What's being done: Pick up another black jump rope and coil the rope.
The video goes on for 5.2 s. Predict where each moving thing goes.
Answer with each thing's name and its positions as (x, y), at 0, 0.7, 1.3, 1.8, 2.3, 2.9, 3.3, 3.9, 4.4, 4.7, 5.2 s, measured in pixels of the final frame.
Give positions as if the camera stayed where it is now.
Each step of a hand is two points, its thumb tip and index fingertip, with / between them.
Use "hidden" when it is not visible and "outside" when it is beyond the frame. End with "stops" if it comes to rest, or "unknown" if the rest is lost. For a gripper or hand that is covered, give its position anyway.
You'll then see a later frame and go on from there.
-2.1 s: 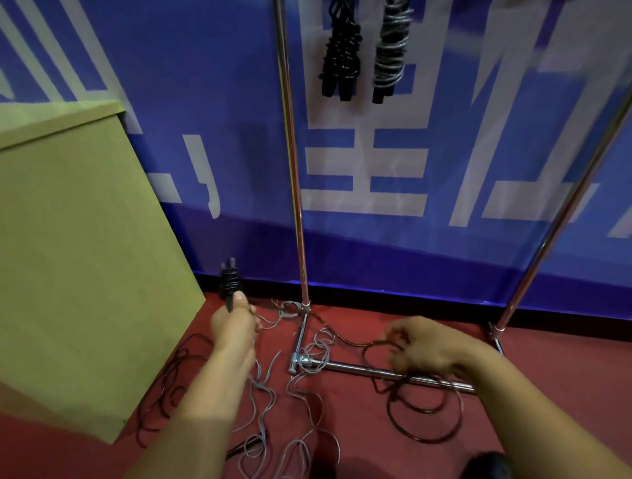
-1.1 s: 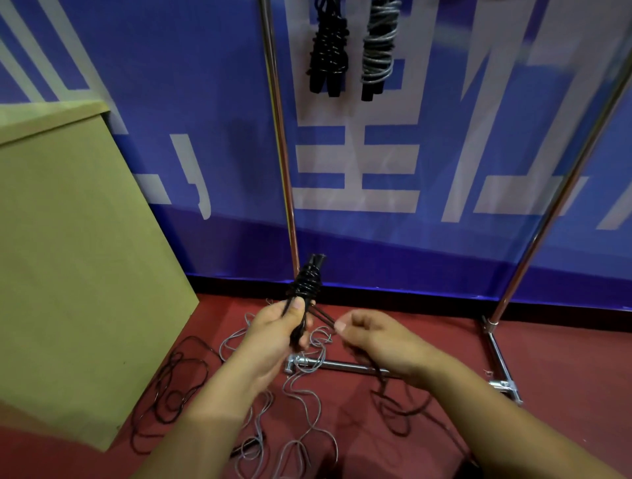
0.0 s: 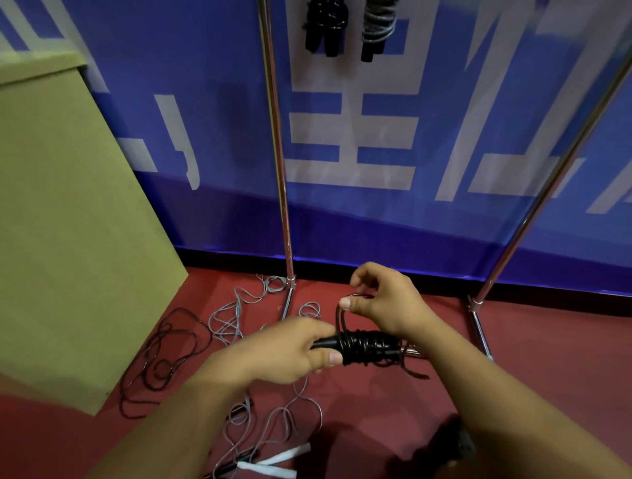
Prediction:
black jump rope: (365, 348) (303, 270) (300, 262) (282, 247) (265, 260) (292, 277) (353, 348) (348, 299) (297, 259) (284, 269) (297, 278)
left hand: (341, 355)/(330, 360) (292, 285)/(280, 305) (287, 270)/(300, 288) (272, 255)/(295, 264) (255, 265)/(275, 280) (278, 286)/(269, 303) (329, 350)/(318, 350) (334, 312)/(346, 316) (285, 270)/(295, 282) (272, 280)/(271, 295) (284, 282)/(277, 286)
right hand: (340, 303)/(354, 290) (330, 322)/(332, 323) (341, 298)/(341, 318) (349, 305)/(349, 313) (331, 306)/(330, 323) (330, 299)/(343, 313) (350, 285)/(358, 281) (357, 285)/(364, 295) (318, 314)/(333, 328) (336, 323)/(347, 339) (353, 329)/(360, 341)

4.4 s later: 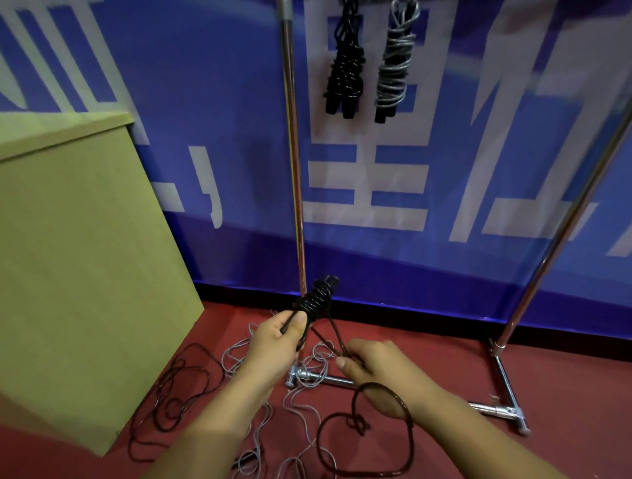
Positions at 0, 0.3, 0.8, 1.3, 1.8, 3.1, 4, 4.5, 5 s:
black jump rope: (315, 301) (302, 311) (314, 320) (322, 337) (382, 419) (283, 292) (288, 298) (305, 332) (341, 376)
left hand: (303, 311)/(312, 324) (289, 320)/(288, 336) (301, 322)/(294, 326) (309, 342)/(300, 349) (361, 417)/(351, 427) (280, 305)/(299, 310) (283, 308)/(299, 317) (292, 335)/(288, 352) (326, 378)/(315, 374)
right hand: (335, 357)/(350, 373) (353, 367)/(365, 385) (370, 375)/(378, 388) (372, 347)/(386, 357) (375, 322)/(378, 321) (388, 317)/(383, 314) (366, 390)/(355, 389) (349, 377)/(355, 375) (346, 342)/(340, 341)

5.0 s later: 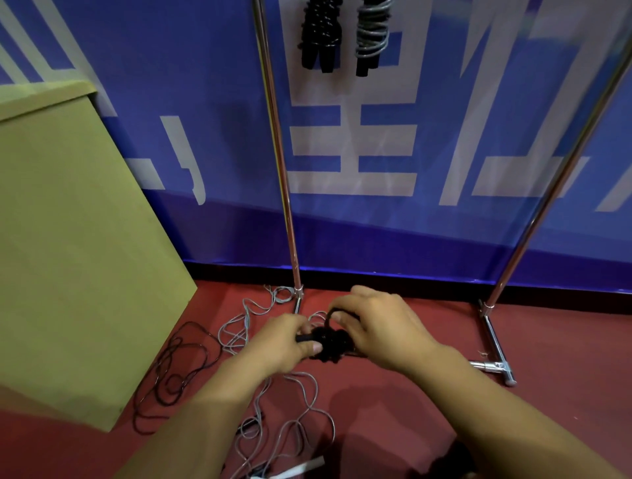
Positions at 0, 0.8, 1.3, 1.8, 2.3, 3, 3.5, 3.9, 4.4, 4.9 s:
black jump rope: (331, 343) (342, 289) (306, 271) (276, 270) (265, 266) (329, 324) (377, 361) (330, 277) (321, 290) (325, 324)
left hand: (317, 345)/(306, 343) (319, 292)/(330, 305) (296, 282)/(300, 295) (271, 277)/(283, 280) (261, 275)/(271, 282) (321, 325)/(306, 327) (353, 345)/(351, 353) (308, 285)/(317, 290) (304, 284)/(304, 303) (323, 317)/(304, 326)
right hand: (333, 310)/(329, 309) (352, 294)/(360, 297) (322, 331)/(337, 340) (344, 292)/(351, 317) (366, 305)/(377, 318) (352, 307)/(375, 332) (360, 291)/(378, 302) (340, 304)/(353, 324) (314, 343)/(324, 343) (337, 334)/(336, 338)

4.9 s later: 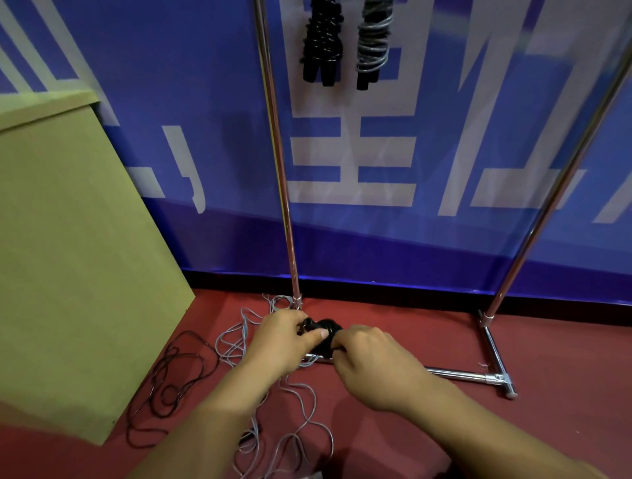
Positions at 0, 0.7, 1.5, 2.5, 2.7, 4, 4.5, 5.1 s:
black jump rope: (325, 336) (339, 334) (312, 338) (322, 347) (322, 344) (319, 346) (330, 344) (345, 353)
left hand: (323, 328)/(303, 337) (328, 302)/(334, 304) (314, 285)/(333, 309) (336, 300)/(348, 321) (324, 293)/(354, 320) (319, 297)/(329, 312) (327, 308)/(327, 308) (342, 316)/(339, 308)
right hand: (337, 346)/(336, 350) (341, 290)/(341, 302) (317, 309)/(320, 323) (348, 309)/(339, 287) (349, 308)/(337, 287) (336, 312)/(322, 311) (344, 299)/(332, 299) (345, 303)/(341, 292)

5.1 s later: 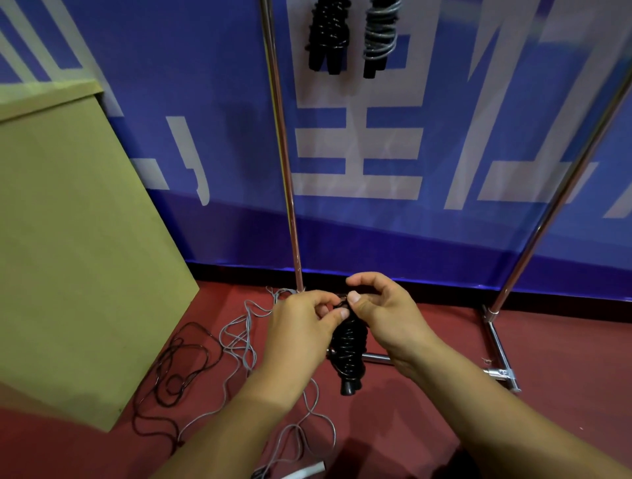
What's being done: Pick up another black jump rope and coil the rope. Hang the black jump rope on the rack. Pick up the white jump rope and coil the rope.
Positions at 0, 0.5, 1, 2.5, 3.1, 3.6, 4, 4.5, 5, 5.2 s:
black jump rope: (349, 346) (342, 327) (404, 288) (439, 33) outside (439, 18) stops
white-handled jump rope with gray cord: (304, 437) (304, 437) (304, 437) (304, 437) (304, 437) (304, 437) (304, 437) (304, 437) (256, 421) (266, 420)
left hand: (346, 309)/(343, 301) (321, 291)/(324, 296) (358, 203)/(368, 173) (361, 25)/(365, 29) outside (356, 37)/(361, 44) (325, 269)/(326, 276) (292, 463)/(289, 469) (294, 478)/outside outside
right hand: (349, 295)/(345, 284) (350, 270)/(339, 285) (398, 217)/(382, 253) outside outside (452, 12)/(426, 53) (342, 275)/(340, 286) (329, 438)/(348, 456) outside/(312, 474) outside

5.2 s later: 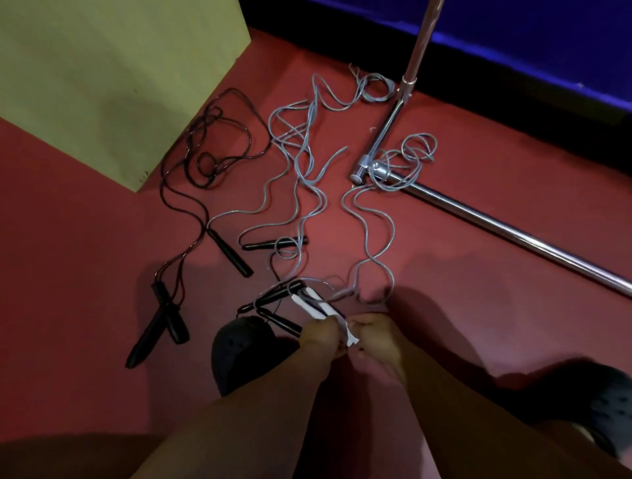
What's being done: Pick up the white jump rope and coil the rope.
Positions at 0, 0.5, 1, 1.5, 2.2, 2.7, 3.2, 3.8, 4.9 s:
white-handled jump rope with gray cord: (324, 311) outside hidden hidden hidden hidden hidden hidden hidden
left hand: (346, 329)/(345, 332) (381, 321)/(385, 338) unknown
right hand: (349, 329)/(349, 338) (400, 333)/(393, 335) unknown

